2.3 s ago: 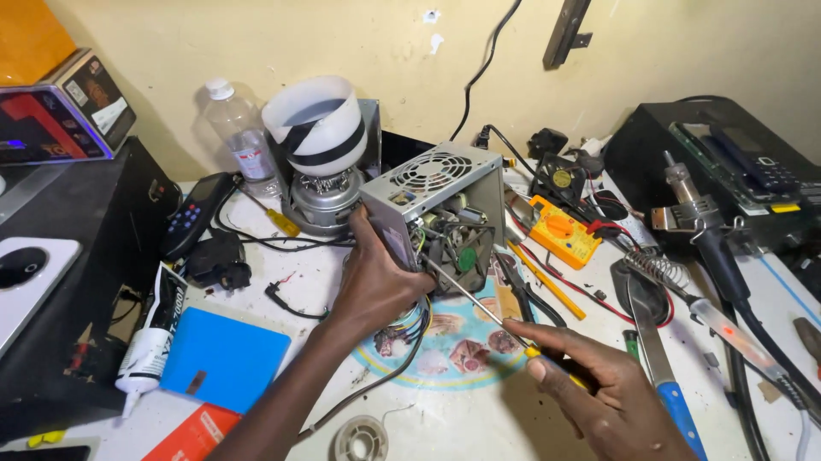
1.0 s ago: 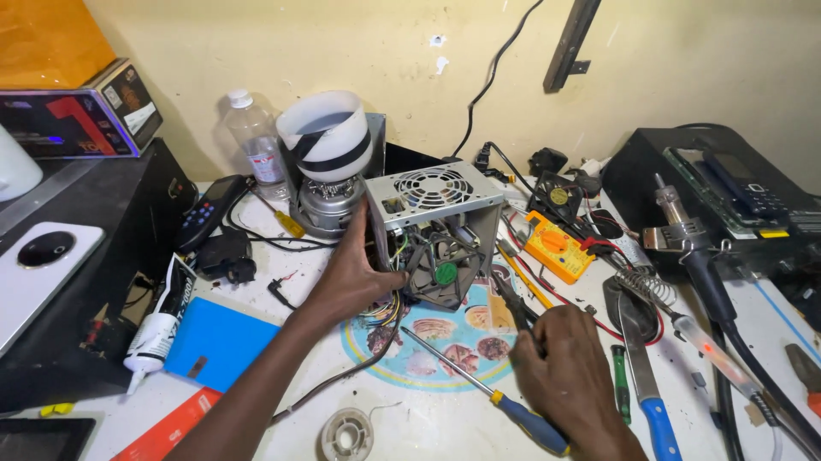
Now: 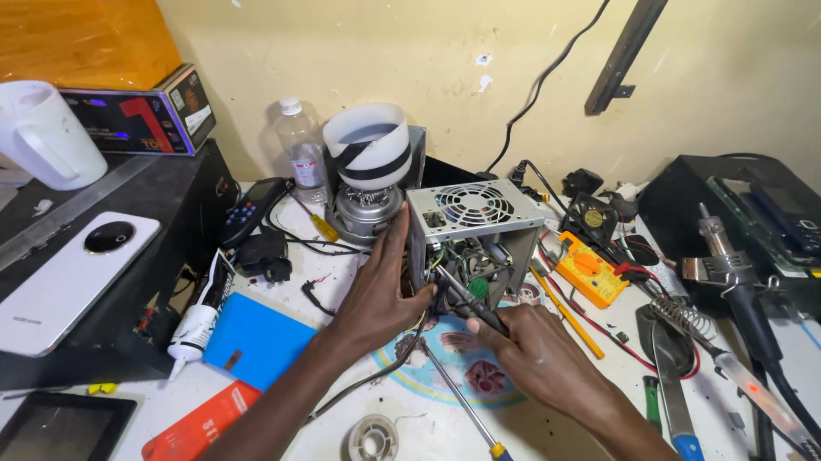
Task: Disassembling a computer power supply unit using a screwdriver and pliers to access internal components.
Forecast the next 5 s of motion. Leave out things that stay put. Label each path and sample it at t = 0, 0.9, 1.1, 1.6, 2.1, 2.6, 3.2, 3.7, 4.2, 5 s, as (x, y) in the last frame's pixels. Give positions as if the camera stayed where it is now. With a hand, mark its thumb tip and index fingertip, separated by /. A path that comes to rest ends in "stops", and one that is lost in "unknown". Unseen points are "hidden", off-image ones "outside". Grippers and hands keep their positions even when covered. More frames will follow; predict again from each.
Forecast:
black long-nose pliers: (475, 302) (463, 294) (462, 286) (459, 276) (458, 271) (467, 283) (477, 298) (468, 288) (472, 291) (475, 303)
circuit board with fan and wires: (472, 275) (467, 270) (466, 265) (460, 261) (456, 262) (468, 270) (476, 281) (470, 276) (473, 278) (480, 284)
left hand: (435, 286)/(404, 201) (434, 285)/(401, 196) (439, 282)/(400, 195) (442, 282)/(400, 195) (438, 282)/(400, 194) (429, 292)/(401, 199) (429, 305)/(414, 208) (426, 301)/(408, 206) (429, 299)/(410, 211) (437, 300)/(424, 232)
right hand: (467, 322)/(514, 351) (454, 308)/(498, 335) (457, 298)/(498, 328) (471, 284)/(499, 320) (461, 295)/(483, 328) (447, 298)/(481, 328) (459, 314)/(482, 351) (460, 301)/(473, 342) (456, 301)/(486, 333) (459, 312)/(471, 353)

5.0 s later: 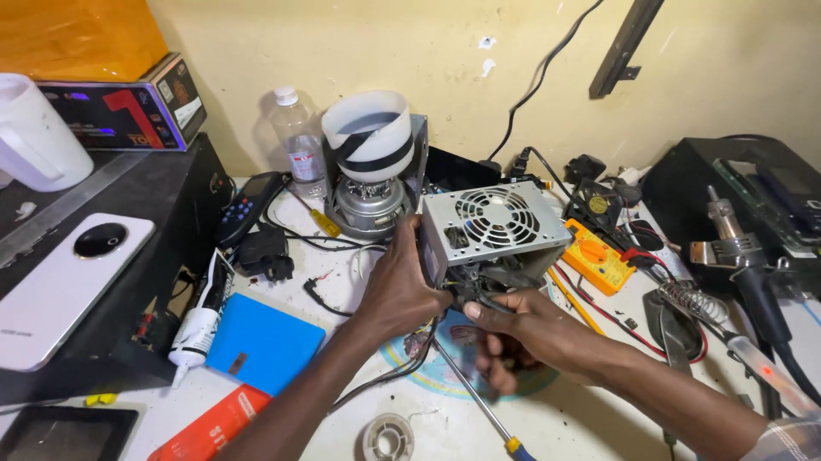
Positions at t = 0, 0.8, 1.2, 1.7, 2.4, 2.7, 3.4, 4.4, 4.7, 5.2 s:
black long-nose pliers: (484, 297) (480, 301) (483, 300) (503, 327) (527, 336) (513, 331) (488, 327) (502, 317) (495, 316) (488, 321)
white smartphone: (64, 288) (64, 288) (64, 288) (64, 288) (64, 288) (64, 288) (64, 288) (64, 288) (64, 288) (120, 268)
left hand: (445, 296)/(428, 226) (445, 295)/(419, 220) (446, 291)/(415, 217) (457, 291)/(412, 207) (444, 289)/(454, 281) (448, 287)/(459, 282) (446, 287)/(460, 275) (432, 299)/(452, 286) (154, 275)/(101, 252) (159, 284)/(86, 247)
right hand: (468, 307)/(482, 349) (478, 310)/(481, 359) (469, 307)/(481, 355) (502, 341)/(494, 377) (507, 369)/(501, 366) (512, 351)/(508, 357) (493, 336)/(490, 368) (498, 325)/(482, 337) (496, 326)/(484, 337) (487, 328)/(477, 339)

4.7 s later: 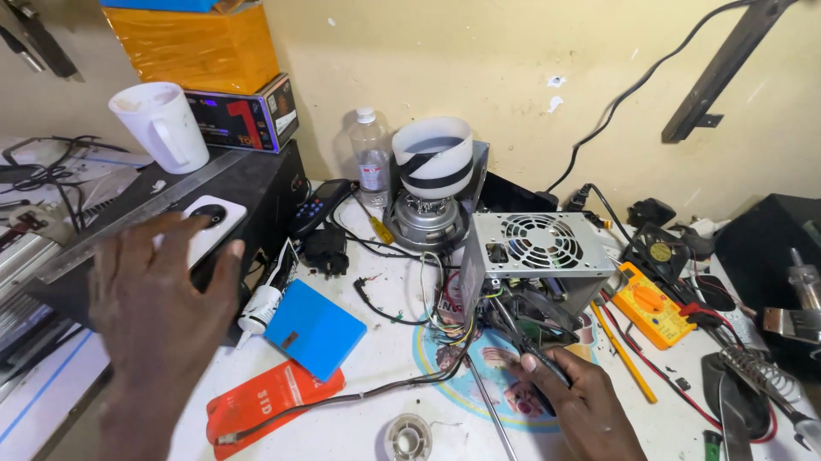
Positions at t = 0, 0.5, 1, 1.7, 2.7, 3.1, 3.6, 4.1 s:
white smartphone: (205, 228) (213, 241) (277, 231) (347, 247) (362, 258) (364, 251) stops
left hand: (238, 249)/(205, 225) (239, 259)/(193, 220) (281, 251)/(272, 212) (312, 243)/(341, 237) (354, 291)/(357, 248) (354, 296)/(354, 243) (331, 254)/(363, 243) (350, 274)/(353, 245)
right hand: (524, 352)/(511, 363) (514, 353)/(504, 363) (517, 350)/(514, 369) (523, 356)/(534, 388) stops

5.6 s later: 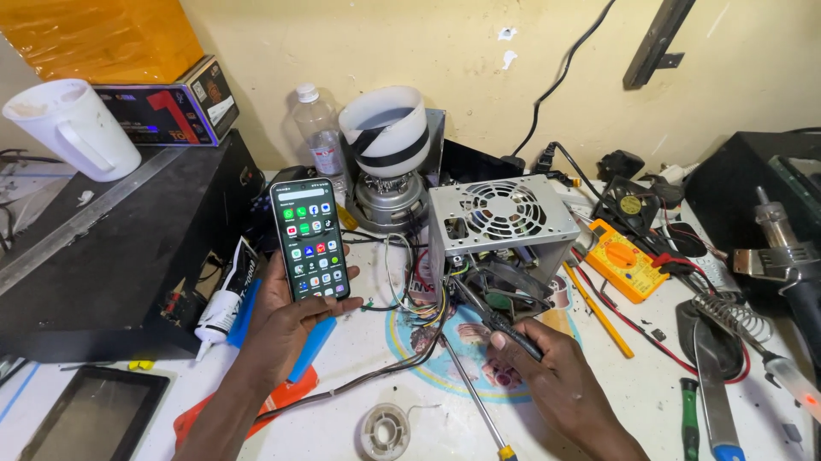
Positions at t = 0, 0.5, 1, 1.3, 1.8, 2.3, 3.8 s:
white smartphone: (310, 242) (320, 289) (319, 301) (338, 290) (337, 259) (306, 250) (300, 245)
left hand: (335, 297)/(314, 239) (306, 263)/(329, 257) (311, 258)/(317, 260) (290, 251)/(328, 244) (338, 284)/(334, 244) (353, 304)/(302, 241) (343, 290)/(295, 235)

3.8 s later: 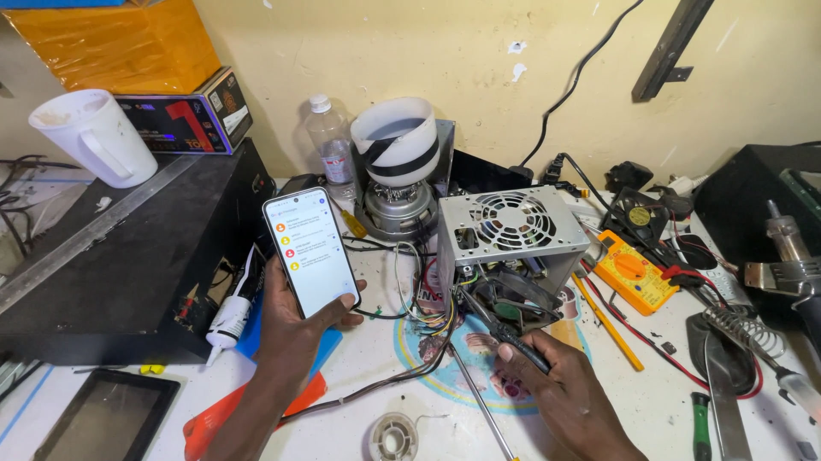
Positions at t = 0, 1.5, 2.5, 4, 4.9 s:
black long-nose pliers: (503, 332) (499, 332) (508, 329) (518, 293) (500, 284)
white smartphone: (312, 254) (321, 261) (160, 244) (137, 253) (137, 253)
left hand: (354, 298)/(307, 243) (272, 257)/(335, 243) (178, 261)/(144, 231) (454, 288)/(454, 301) (456, 285)/(460, 293)
right hand: (501, 343)/(510, 373) (498, 344)/(499, 369) (508, 343)/(493, 350) (511, 305)/(553, 330) (503, 287)/(523, 315)

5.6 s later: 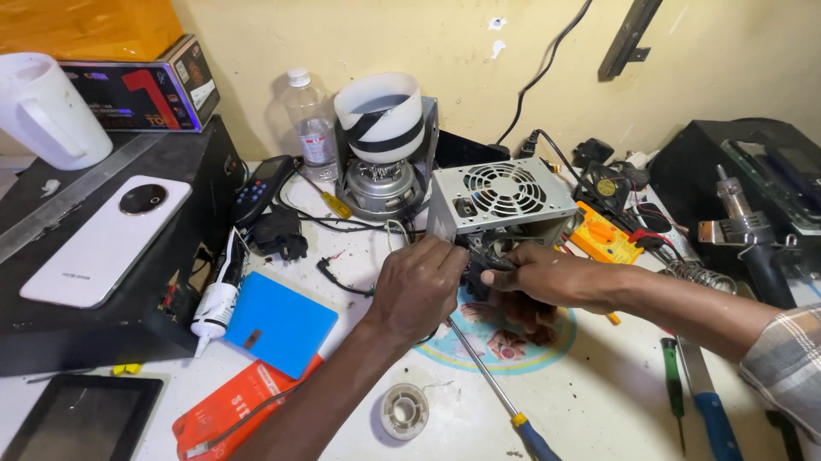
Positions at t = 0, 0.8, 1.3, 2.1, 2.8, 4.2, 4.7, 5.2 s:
grey metal power supply case: (498, 211) (496, 210) (495, 208) (497, 210) (503, 216) (506, 214) (499, 206) (487, 196)
black long-nose pliers: (495, 261) (491, 246) (484, 242) (494, 246) (520, 249) (586, 303) stops
circuit board with fan and wires: (488, 256) (492, 255) (491, 253) (493, 255) (501, 259) (493, 257) (492, 257) (504, 268)
left hand: (451, 257)/(453, 269) (455, 263)/(460, 267) (455, 259)/(458, 262) (459, 259)/(461, 263) (457, 260)/(465, 264) (487, 263)/(432, 185) (466, 249)/(428, 189) (467, 231)/(419, 184)
right hand: (481, 283)/(506, 308) (505, 274)/(530, 285) (486, 261)/(506, 278) (504, 267)/(517, 278) (513, 288)/(550, 322) (498, 262)/(496, 249) (543, 289)/(536, 281) (548, 308)/(574, 289)

